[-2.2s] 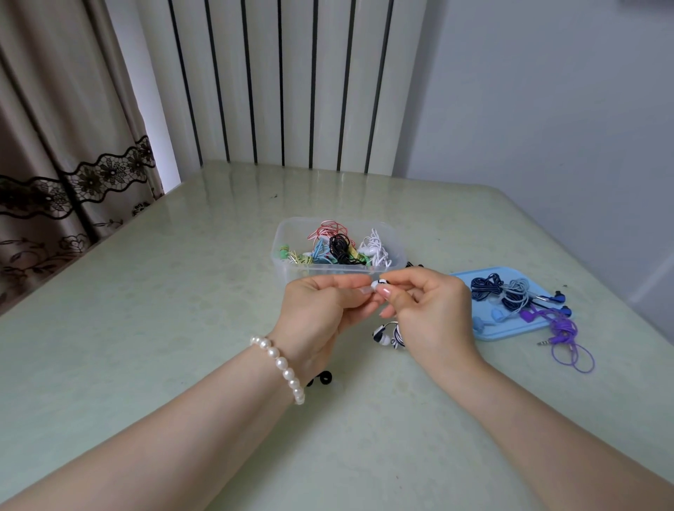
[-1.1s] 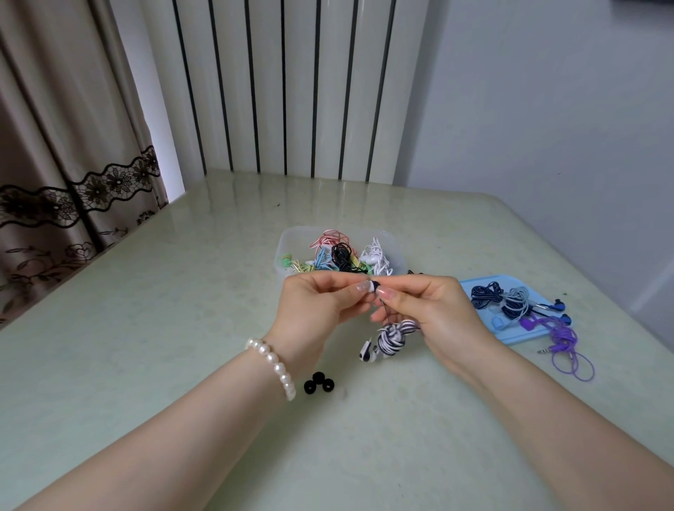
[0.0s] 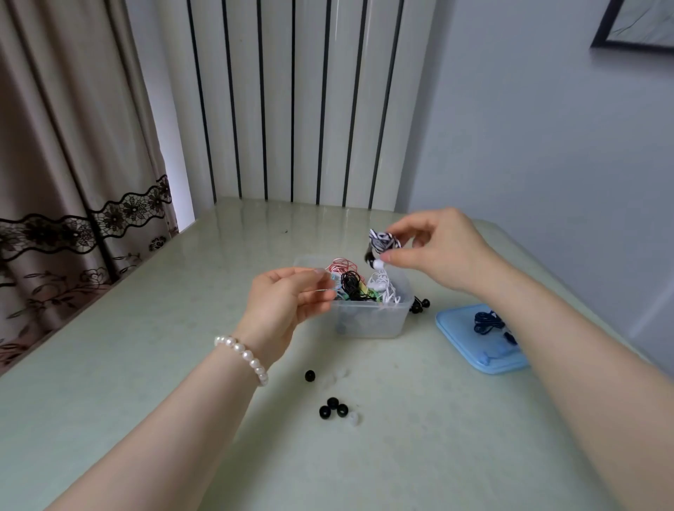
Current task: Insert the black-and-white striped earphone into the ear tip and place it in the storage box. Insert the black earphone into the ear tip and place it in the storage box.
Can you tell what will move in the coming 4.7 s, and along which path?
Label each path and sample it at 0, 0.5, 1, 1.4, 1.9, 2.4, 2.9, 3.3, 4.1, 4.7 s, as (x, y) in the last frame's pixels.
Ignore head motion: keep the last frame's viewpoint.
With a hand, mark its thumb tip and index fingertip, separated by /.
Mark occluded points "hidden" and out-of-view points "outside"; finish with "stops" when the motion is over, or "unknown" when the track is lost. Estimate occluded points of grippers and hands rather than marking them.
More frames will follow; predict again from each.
black-and-white striped earphone: (382, 244) (339, 286) stops
black earphone: (419, 306) (419, 306) (419, 306) (416, 301) (463, 303) (413, 391) (409, 386) (401, 370) stops
black ear tip: (310, 375) (310, 375) (310, 375) (310, 375) (310, 375) (310, 375) (319, 362) (384, 321) (387, 326) (390, 329)
left hand: (324, 275)/(330, 278) (360, 329)/(365, 329) (372, 353)/(380, 352) (369, 349)/(375, 347) (360, 336)/(363, 334) (323, 367)/(332, 353) (316, 370)/(324, 363) (383, 329)/(386, 324) (385, 333)/(391, 329) (386, 337)/(393, 332)
right hand: (376, 256)/(377, 237) (352, 282)/(352, 275) (428, 303)/(420, 293) (417, 311)/(411, 303) (467, 240)/(467, 230) (383, 349)/(375, 343) (389, 333)/(384, 325) (409, 317)/(404, 306) (395, 324)/(388, 304) (397, 325)/(384, 317)

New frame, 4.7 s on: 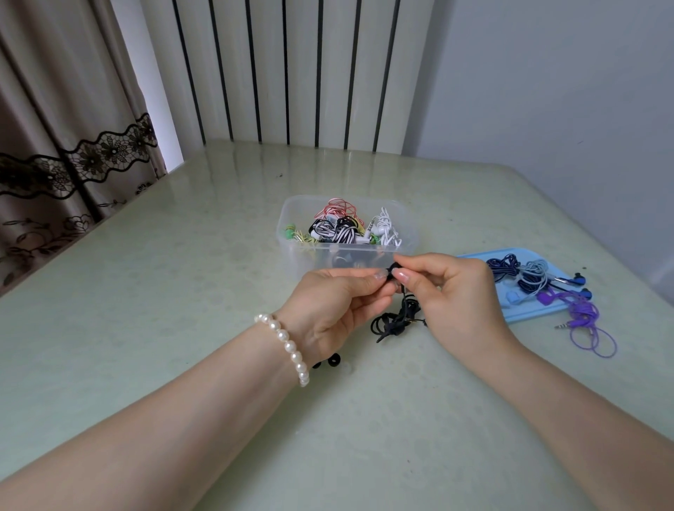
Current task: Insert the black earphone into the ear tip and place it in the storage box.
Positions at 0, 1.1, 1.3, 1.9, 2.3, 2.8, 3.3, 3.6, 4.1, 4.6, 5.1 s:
black earphone: (397, 317) (396, 313) (397, 313) (403, 320) (398, 316) (432, 298) (449, 324) (450, 327) (451, 324) (448, 332) (397, 327)
black ear tip: (390, 273) (396, 261) (396, 264) (395, 280) (365, 268) (376, 278) hidden hidden hidden hidden hidden
black ear tip: (334, 359) (334, 359) (334, 359) (334, 359) (334, 359) (334, 359) (334, 359) (335, 362) (378, 268) (391, 276) (395, 277)
left hand: (385, 282)/(393, 276) (389, 269)/(392, 266) (394, 273)/(390, 268) (390, 288)/(391, 276) (358, 276)/(360, 267) (370, 286)/(373, 277) (341, 351)/(344, 338) (339, 366)/(346, 358) (376, 281)/(375, 267) (388, 279)/(395, 272) (389, 278)/(398, 276)
right hand: (398, 270)/(383, 260) (404, 262)/(403, 232) (399, 265)/(392, 243) (408, 286)/(383, 266) (425, 344)/(426, 323) (477, 238)/(471, 222) (422, 269)/(424, 253) (415, 275)/(404, 262) (419, 274)/(404, 261) (418, 265)/(408, 261) (414, 275)/(405, 267)

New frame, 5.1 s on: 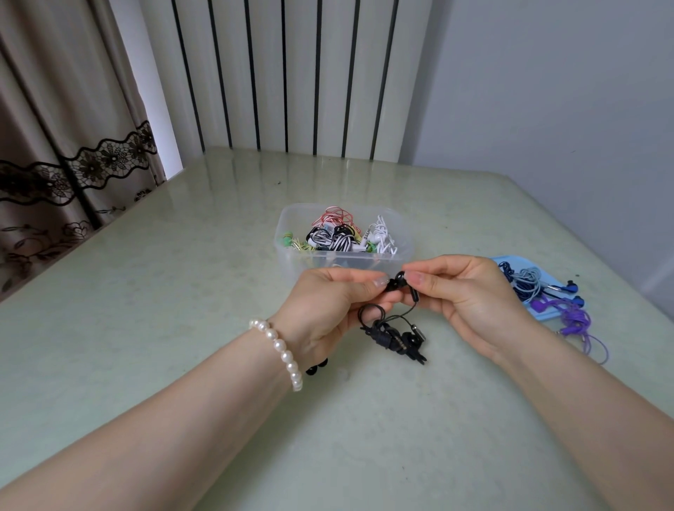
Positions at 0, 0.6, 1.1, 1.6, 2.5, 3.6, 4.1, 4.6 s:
black earphone: (393, 334) (392, 336) (390, 338) (391, 339) (407, 336) (403, 341) (391, 327) (414, 224)
black ear tip: (391, 284) (391, 288) (390, 290) (389, 286) (401, 266) (405, 266) (381, 250) hidden
left hand: (385, 286)/(394, 284) (388, 291)/(393, 285) (388, 297)/(393, 287) (387, 293)/(393, 283) (397, 280)/(397, 267) (401, 274)/(407, 246) (376, 258)/(381, 246) (344, 233)/(347, 229)
right hand: (409, 283)/(401, 275) (406, 286)/(398, 280) (404, 289)/(396, 283) (391, 281)/(393, 276) (412, 268)/(391, 267) (411, 271)/(403, 269) (373, 333)/(378, 292) (395, 244)/(396, 230)

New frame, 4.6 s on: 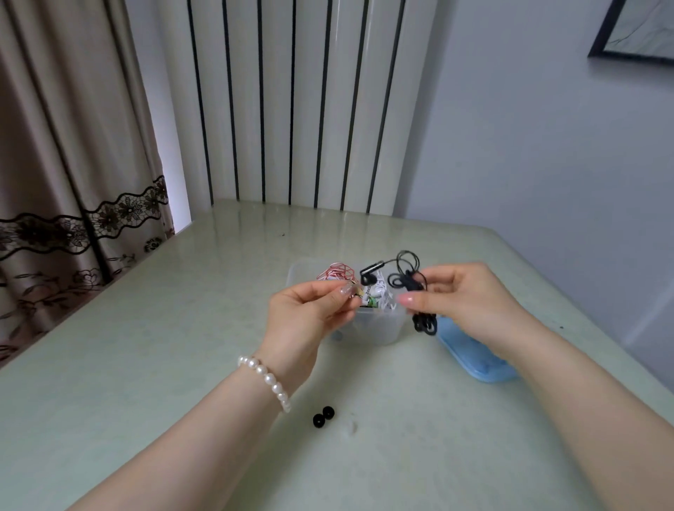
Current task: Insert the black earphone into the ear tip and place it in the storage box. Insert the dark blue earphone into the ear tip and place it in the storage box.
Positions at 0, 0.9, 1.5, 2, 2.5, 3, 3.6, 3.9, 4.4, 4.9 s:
black earphone: (412, 287) (362, 283) stops
dark blue earphone: (491, 331) (491, 331) (491, 320) (434, 309) (440, 325) (446, 395) (426, 389) (460, 389) (445, 407) (447, 406)
left hand: (350, 291)/(353, 288) (380, 369)/(383, 366) (367, 359)/(370, 356) (369, 346)/(375, 330) (376, 331)/(384, 331) (393, 359)/(401, 367) (391, 342)/(392, 345) (347, 343)/(349, 342) (330, 423)/(339, 410) (334, 412)/(345, 407)
right hand: (396, 304)/(397, 292) (470, 312)/(463, 303) (478, 322)/(476, 311) (426, 271)/(430, 266) (441, 303)/(432, 296) (437, 373)/(415, 369) (384, 356)/(381, 347) (405, 342)/(404, 336) (392, 356)/(387, 334) (394, 347)/(390, 337)

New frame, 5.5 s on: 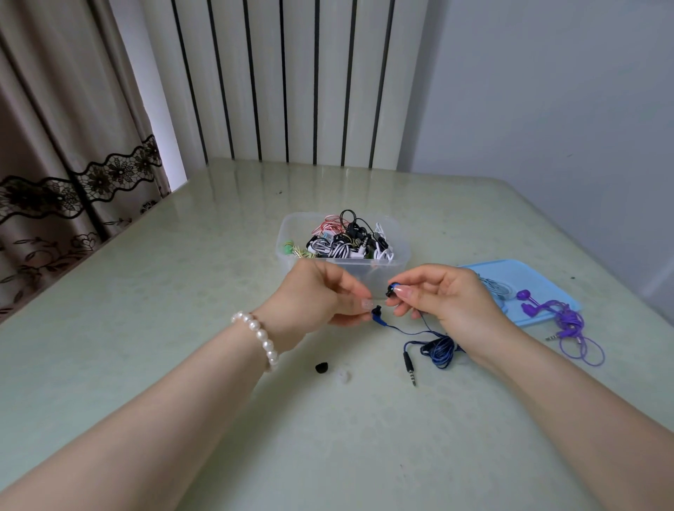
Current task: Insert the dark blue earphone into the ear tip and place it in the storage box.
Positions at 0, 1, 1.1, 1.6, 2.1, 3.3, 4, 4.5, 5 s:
dark blue earphone: (438, 349) (431, 348) (430, 349) (429, 349) (427, 352) (428, 336) (423, 347) (421, 346) (403, 361)
black ear tip: hidden (384, 293) (384, 294) (384, 295) (383, 286) (396, 276) (395, 279) (372, 298) hidden
left hand: (369, 309)/(368, 303) (379, 304)/(381, 292) (379, 303)/(381, 291) (381, 308)/(382, 294) (383, 299)/(383, 288) (390, 284)/(398, 277) (393, 288)/(401, 281) (370, 306)/(376, 296) (364, 307)/(364, 300)
right hand: (392, 290)/(388, 285) (389, 292)/(385, 283) (389, 292)/(385, 284) (386, 292)/(383, 286) (385, 285)/(388, 279) (401, 278)/(391, 272) (397, 280)/(395, 278) (378, 294)/(380, 295) (370, 329)/(384, 330)

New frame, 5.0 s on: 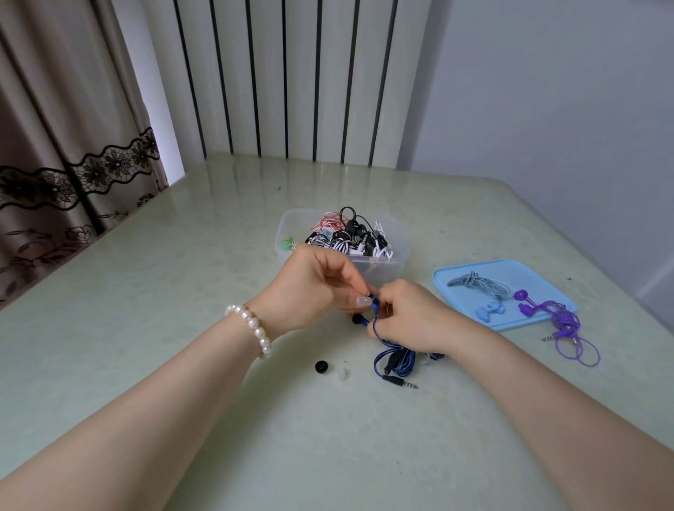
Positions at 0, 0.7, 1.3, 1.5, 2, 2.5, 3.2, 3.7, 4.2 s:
dark blue earphone: (400, 359) (423, 333) (426, 323) (425, 324) (422, 324) (417, 319) (408, 322) stops
black ear tip: (321, 367) (321, 367) (324, 368) (341, 341) (379, 279) (385, 285) (387, 285) (392, 278) (393, 277)
left hand: (363, 305)/(363, 297) (375, 326)/(371, 311) (326, 373)/(328, 366) (354, 324)/(350, 314) (373, 288)/(380, 277) (380, 291)/(383, 284) (384, 294)/(386, 286) (387, 281)/(393, 276) (384, 283)/(392, 273)
right hand: (368, 327)/(381, 328) (436, 253)/(428, 247) (421, 263)/(410, 257) (408, 279)/(397, 266) (401, 280)/(394, 267) (391, 289)/(385, 274) (389, 288)/(387, 283) (394, 278)/(394, 270) (396, 282)/(392, 277)

